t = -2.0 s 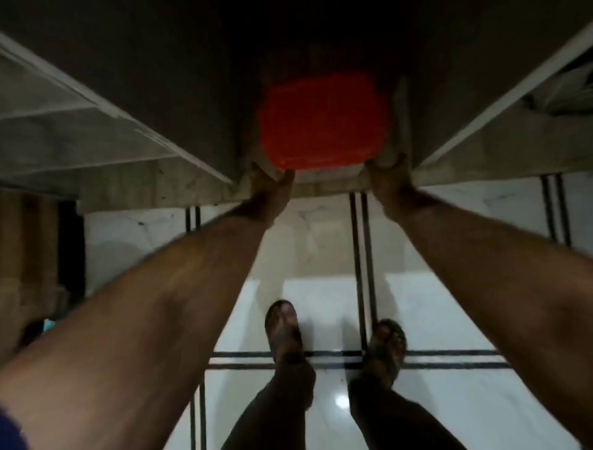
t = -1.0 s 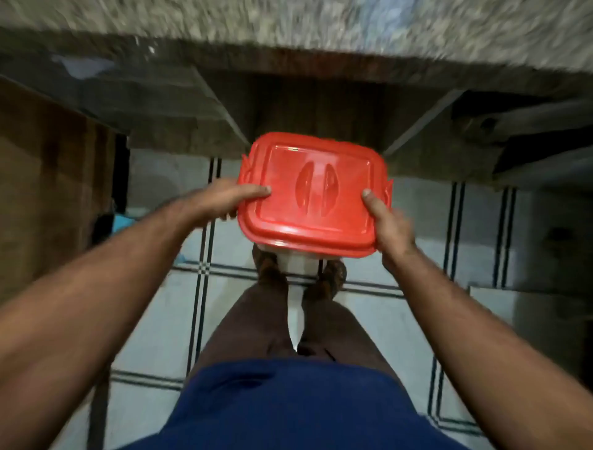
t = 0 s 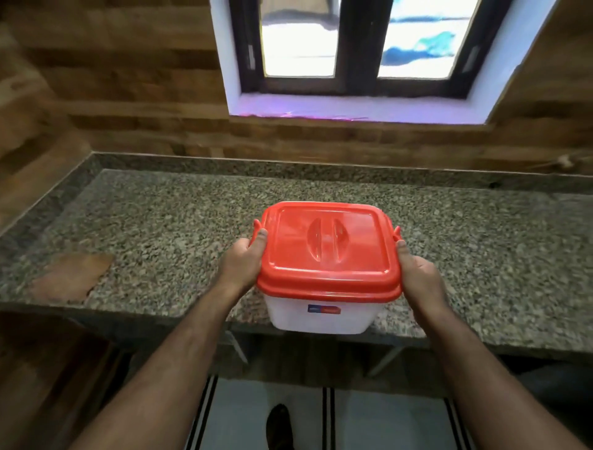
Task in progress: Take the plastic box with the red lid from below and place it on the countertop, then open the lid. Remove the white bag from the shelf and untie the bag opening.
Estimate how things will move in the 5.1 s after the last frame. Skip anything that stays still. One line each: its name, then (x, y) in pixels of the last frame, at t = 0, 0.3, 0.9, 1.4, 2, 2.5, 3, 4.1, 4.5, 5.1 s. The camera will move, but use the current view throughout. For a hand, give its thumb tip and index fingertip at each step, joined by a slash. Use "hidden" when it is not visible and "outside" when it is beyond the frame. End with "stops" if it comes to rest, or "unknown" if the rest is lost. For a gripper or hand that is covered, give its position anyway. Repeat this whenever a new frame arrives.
translucent plastic box: (325, 289) (320, 231) (329, 206) (329, 206) (329, 206) (334, 204) (312, 209) stops
red plastic lid: (328, 246) (326, 203) (330, 202) (326, 191) (352, 133) (442, 123) (433, 218) hidden hidden hidden
left hand: (264, 224)/(265, 254) (270, 193)/(274, 219) (271, 219)/(273, 228) (261, 185)/(270, 201) (260, 167)/(261, 171) (364, 248)/(344, 244) (364, 244)/(340, 244) (130, 112)/(127, 107) outside outside
right hand: (400, 239)/(389, 272) (391, 204)/(384, 234) (393, 228)/(378, 237) (363, 199)/(383, 216) (392, 144)/(411, 138) (433, 166)/(455, 156) (417, 258)/(414, 253) (174, 69)/(187, 70) outside outside

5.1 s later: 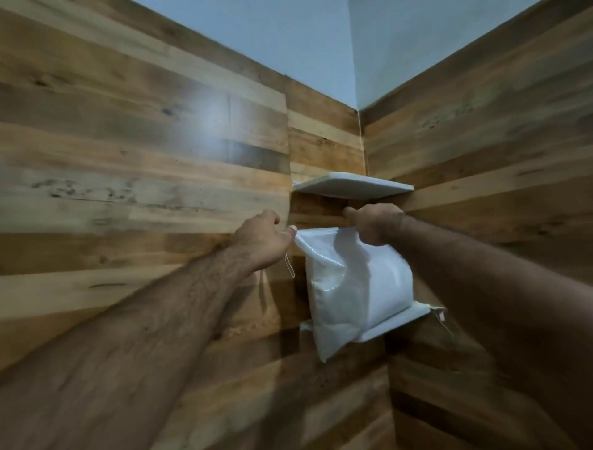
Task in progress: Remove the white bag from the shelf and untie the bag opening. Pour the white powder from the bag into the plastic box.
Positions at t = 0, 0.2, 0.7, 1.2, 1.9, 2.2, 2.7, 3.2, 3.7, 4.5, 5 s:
white zippered bag: (356, 286) (353, 288) (374, 275) outside hidden hidden hidden hidden hidden hidden hidden
left hand: (296, 224)/(281, 221) (304, 226)/(285, 243) (337, 203)/(331, 220) outside unknown
right hand: (360, 223)/(347, 212) (352, 228)/(347, 229) (395, 207)/(385, 212) outside unknown

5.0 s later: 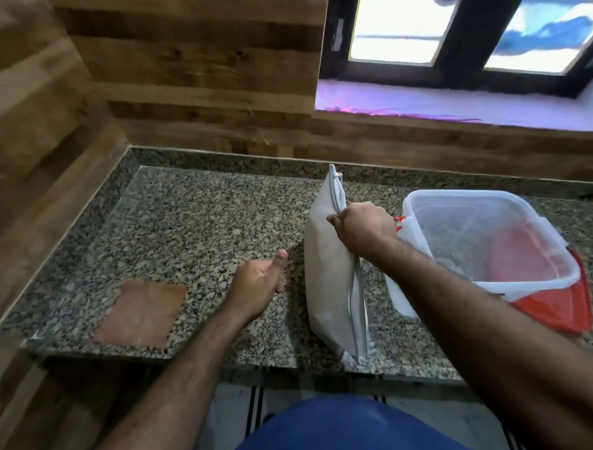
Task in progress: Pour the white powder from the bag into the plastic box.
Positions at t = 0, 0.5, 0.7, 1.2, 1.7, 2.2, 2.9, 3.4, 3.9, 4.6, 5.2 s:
white zippered bag: (334, 269) (349, 210) (353, 209) (386, 137) (459, 130) (494, 148) (513, 155) (514, 165) (546, 182) (497, 188) (495, 202)
left hand: (284, 251)/(280, 290) (249, 138)/(267, 185) (249, 154)/(245, 185) (247, 102)/(256, 131) (368, 3)/(364, 44) (481, 4)/(492, 30) outside/(578, 19) outside/(564, 38) outside (383, 157)/(378, 200) (411, 161)/(410, 186)
right hand: (329, 213)/(346, 225) (326, 110)/(361, 138) (334, 112)/(372, 135) (454, 66)/(462, 103) (531, 86)/(545, 126) (530, 126)/(530, 164) (539, 156)/(506, 176) (551, 180)/(545, 210) outside outside/(590, 137) (583, 172)/(578, 180)

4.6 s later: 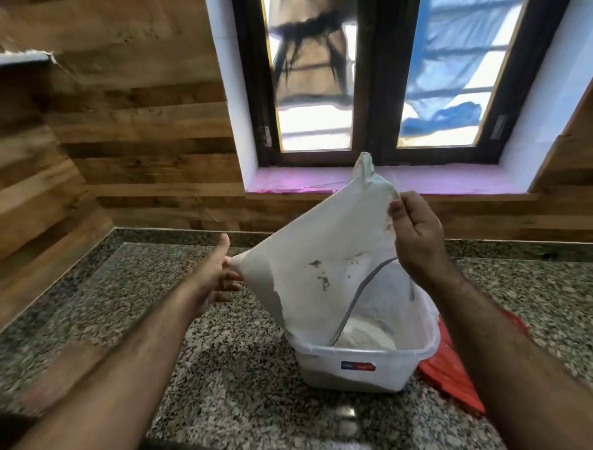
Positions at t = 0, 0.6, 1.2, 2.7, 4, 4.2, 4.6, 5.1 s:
white zippered bag: (324, 255) (335, 268) (339, 265) (336, 275) (332, 265) stops
left hand: (229, 233)/(243, 268) (251, 235)/(261, 255) (268, 209)/(264, 243) (263, 238)/(267, 215) (322, 219)/(288, 231) (321, 217)/(288, 229) (321, 221)/(288, 233) (316, 216)/(288, 226)
right hand: (393, 198)/(386, 209) (418, 237)/(409, 245) (444, 244)/(430, 243) (345, 231)/(363, 239) (368, 265)/(381, 221) (363, 266)/(375, 219) (356, 282)/(376, 231) (353, 276)/(386, 210)

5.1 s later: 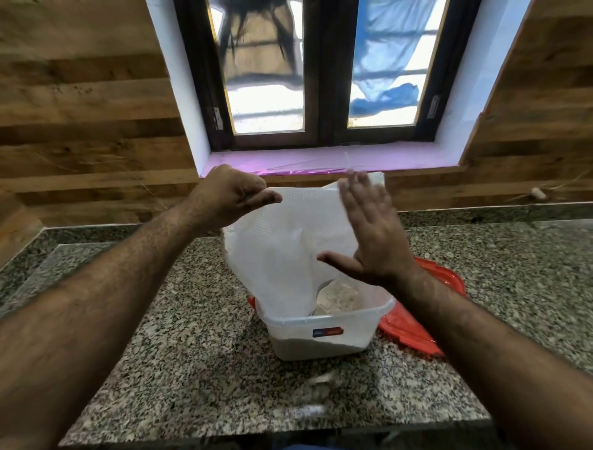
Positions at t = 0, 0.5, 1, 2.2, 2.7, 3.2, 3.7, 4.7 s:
white zippered bag: (296, 241) (291, 246) (293, 240) (279, 221) (260, 215) (270, 228) (272, 200) (199, 250)
left hand: (279, 191)/(251, 204) (271, 201)/(239, 206) (264, 208)/(228, 200) (253, 184)/(230, 198) (233, 185)/(201, 204) (275, 182)/(242, 182) (249, 163)/(219, 182) (155, 235)/(172, 249)
right hand: (319, 245)/(344, 181) (334, 205)/(351, 209) (360, 180)/(372, 210) (359, 179)/(358, 206) (337, 165)/(338, 193) (366, 190)/(347, 190) (375, 195)/(384, 207) (240, 224)/(255, 213)

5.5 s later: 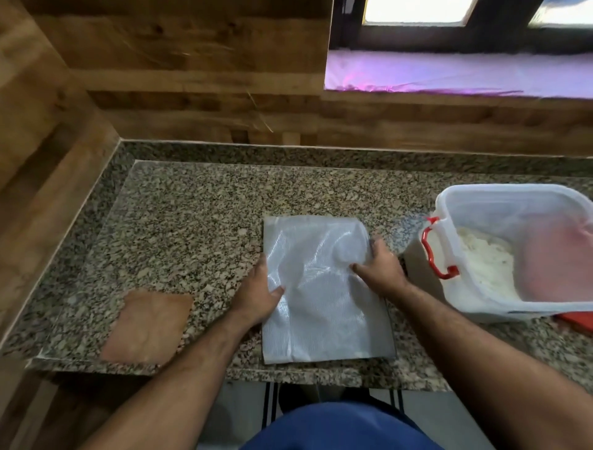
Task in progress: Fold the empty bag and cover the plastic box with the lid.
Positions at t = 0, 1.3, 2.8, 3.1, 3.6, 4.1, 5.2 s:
red plastic lid: (563, 271) (563, 271) outside outside (492, 224) (484, 238) (494, 239)
left hand: (285, 287)/(262, 253) (315, 236)/(323, 220) outside/(555, 286) (580, 197)/(516, 168) (494, 191)/(468, 184) (482, 202)/(454, 208) (542, 237)/(477, 201)
right hand: (352, 266)/(367, 247) (324, 272)/(327, 256) outside outside outside outside outside

